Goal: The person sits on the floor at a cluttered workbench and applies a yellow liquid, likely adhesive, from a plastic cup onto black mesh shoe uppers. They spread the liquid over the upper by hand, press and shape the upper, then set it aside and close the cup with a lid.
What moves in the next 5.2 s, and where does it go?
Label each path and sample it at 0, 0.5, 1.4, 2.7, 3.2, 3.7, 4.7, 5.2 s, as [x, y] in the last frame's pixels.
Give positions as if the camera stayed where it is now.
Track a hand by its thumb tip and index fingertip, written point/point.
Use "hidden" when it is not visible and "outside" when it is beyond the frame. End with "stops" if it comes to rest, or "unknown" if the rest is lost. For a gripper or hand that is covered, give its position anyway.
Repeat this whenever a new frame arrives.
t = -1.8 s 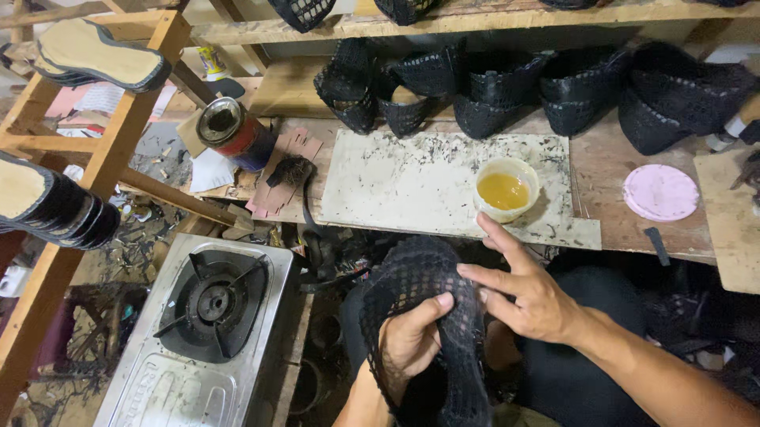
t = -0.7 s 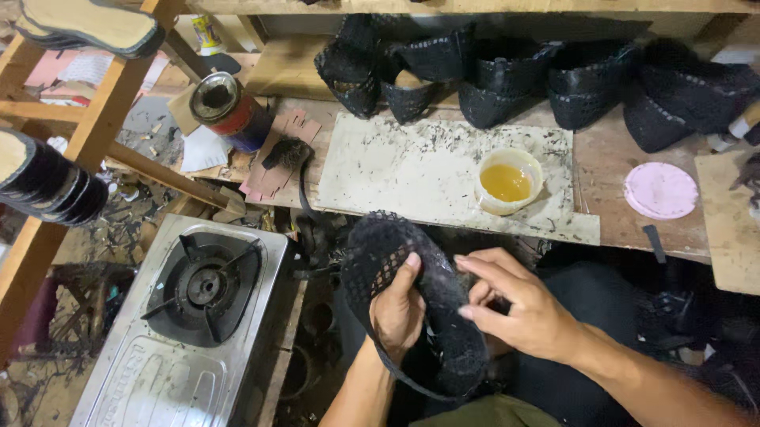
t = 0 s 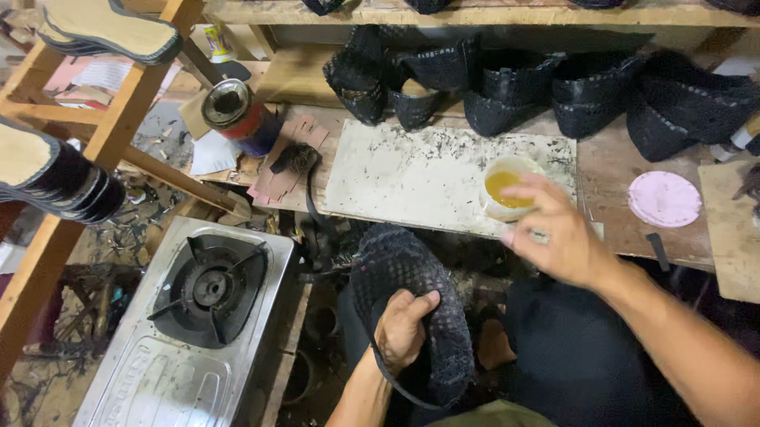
black mesh shoe upper: [413, 304] [426, 304] [415, 290] [411, 271] [416, 268] [377, 329] [429, 319] [449, 326]
left hand: [432, 292]/[421, 307] [454, 301]/[464, 308] [446, 286]/[454, 283] [447, 299]/[461, 295] [441, 281]/[451, 276] [430, 293]/[428, 314] [435, 288]/[439, 289] [433, 286]/[443, 279]
right hand: [507, 239]/[515, 242] [501, 307]/[474, 289] [479, 317]/[469, 269] [493, 302]/[468, 287] [499, 312]/[483, 300] [504, 232]/[510, 208] [477, 311]/[455, 307] [488, 314]/[459, 315]

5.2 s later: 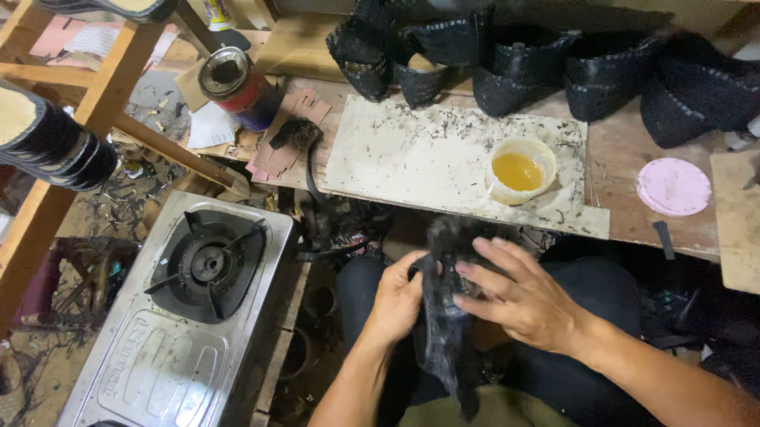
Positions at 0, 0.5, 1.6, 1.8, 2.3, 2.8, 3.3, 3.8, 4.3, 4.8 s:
black mesh shoe upper: [448, 308] [372, 331] [442, 321] [431, 317] [379, 302] [419, 288] [431, 298] [419, 299] [430, 299] [405, 294]
left hand: [433, 268]/[443, 262] [416, 269]/[420, 265] [422, 259]/[430, 256] [403, 248]/[404, 235] [364, 239]/[373, 226] [408, 220]/[415, 222] [423, 228]/[433, 223] [413, 220]/[414, 214] [438, 246]/[447, 243] [416, 249]/[428, 250]
right hand: [488, 298]/[459, 298] [498, 209]/[509, 163] [482, 288]/[456, 287] [500, 261]/[478, 256] [506, 202]/[522, 179] [467, 270]/[446, 241] [485, 253]/[452, 231] [483, 255]/[457, 248] [470, 255]/[462, 223] [515, 191]/[525, 187]

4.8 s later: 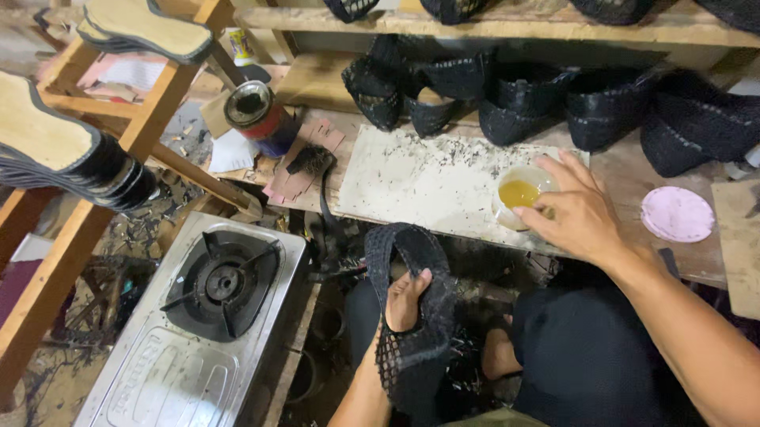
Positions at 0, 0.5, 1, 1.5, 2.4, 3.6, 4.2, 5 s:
black mesh shoe upper: [413, 318] [431, 323] [423, 319] [420, 328] [425, 329] [419, 349] [436, 356] [424, 358]
left hand: [424, 272]/[436, 274] [449, 276]/[463, 274] [434, 266]/[447, 261] [439, 293]/[437, 303] [456, 301]/[473, 305] [453, 314]/[468, 322] [473, 329]/[491, 328] [461, 318]/[477, 323]
right hand: [520, 218]/[530, 215] [488, 300]/[471, 274] [500, 310]/[471, 296] [497, 245]/[499, 220] [503, 307]/[476, 287] [510, 233]/[520, 202] [513, 318]/[484, 303] [516, 320]/[496, 318]

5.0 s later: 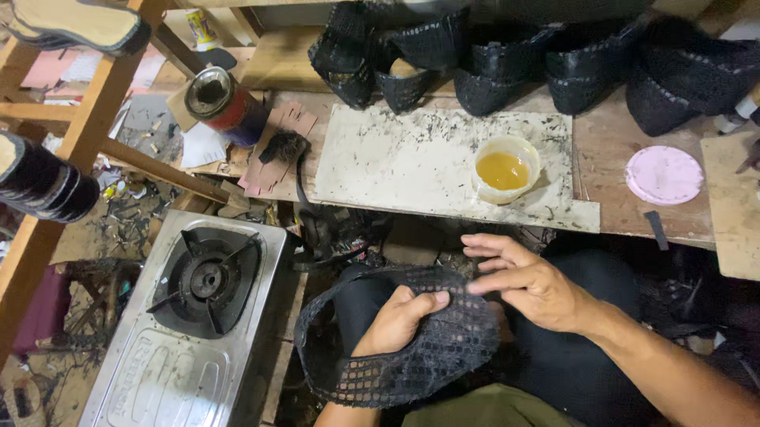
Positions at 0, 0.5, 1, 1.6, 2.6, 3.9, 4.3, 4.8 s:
black mesh shoe upper: [406, 338] [402, 331] [398, 333] [393, 335] [388, 331] [386, 321] stops
left hand: [442, 295]/[459, 299] [445, 301]/[458, 292] [432, 304]/[448, 290] [431, 295]/[449, 284] [410, 291]/[427, 286] [392, 270]/[414, 262] [404, 274]/[426, 266] [402, 271]/[423, 264]
right hand: [498, 293]/[476, 292] [495, 233]/[491, 209] [492, 290]/[468, 277] [497, 291]/[472, 285] [498, 202]/[513, 198] [467, 282]/[455, 254] [482, 276]/[452, 255] [477, 282]/[453, 260]

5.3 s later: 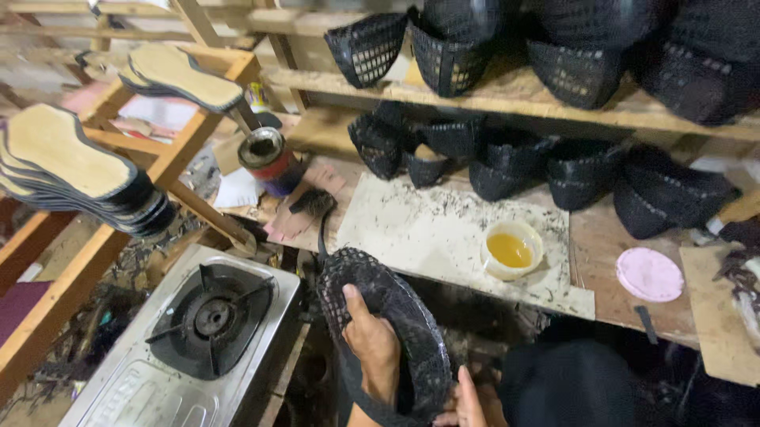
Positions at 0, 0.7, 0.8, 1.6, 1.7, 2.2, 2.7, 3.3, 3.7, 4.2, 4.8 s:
black mesh shoe upper: [389, 338] [418, 164] [404, 100] [372, 18] stops
translucent plastic glue cup: [512, 249] [512, 249] [512, 249] [512, 249] [512, 249] [512, 249] [512, 249] [496, 265] [501, 272] [489, 350] [486, 392]
round pink lid: [650, 274] [650, 274] [650, 274] [650, 274] [650, 274] [653, 282] [528, 243] [503, 251] [513, 253] [495, 337] [501, 394]
left hand: [350, 292]/[386, 302] [384, 314]/[372, 287] [390, 321]/[382, 295] [387, 336]/[390, 321] [390, 343]/[393, 329] [417, 356]/[416, 340] [503, 295]/[473, 238] [503, 292]/[481, 244] [498, 291]/[481, 243] [452, 303]/[493, 299] [466, 340]/[493, 351]
right hand: [408, 383]/[430, 328] [474, 237]/[539, 167] [455, 167]/[526, 91] [453, 206]/[461, 150] [522, 229]/[529, 185] [610, 284]/[628, 246] [514, 273]/[504, 214] [501, 281]/[482, 224] [497, 286]/[487, 226] [492, 380]/[463, 333] outside/[473, 387]

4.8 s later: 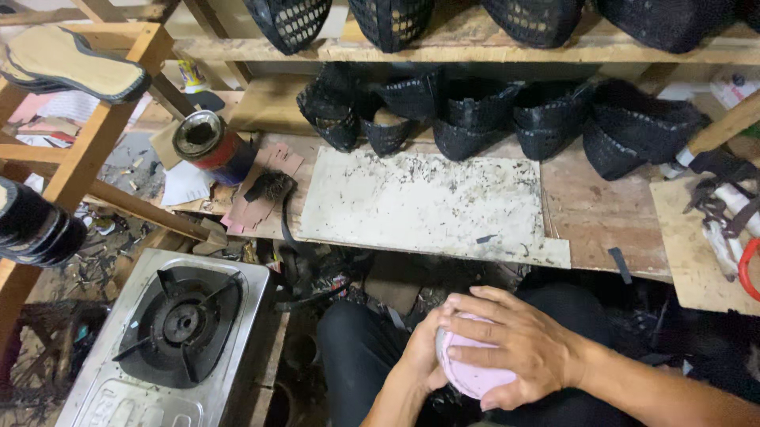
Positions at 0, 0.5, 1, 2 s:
translucent plastic glue cup: [465, 353] [470, 394] [504, 392] outside
round pink lid: [479, 356] [479, 390] [512, 387] outside
left hand: [444, 302]/[472, 309] [436, 335]/[471, 342] [458, 319]/[498, 326] [396, 321]/[438, 315]
right hand: [486, 409]/[451, 353] outside/[455, 386] outside/[493, 370] outside

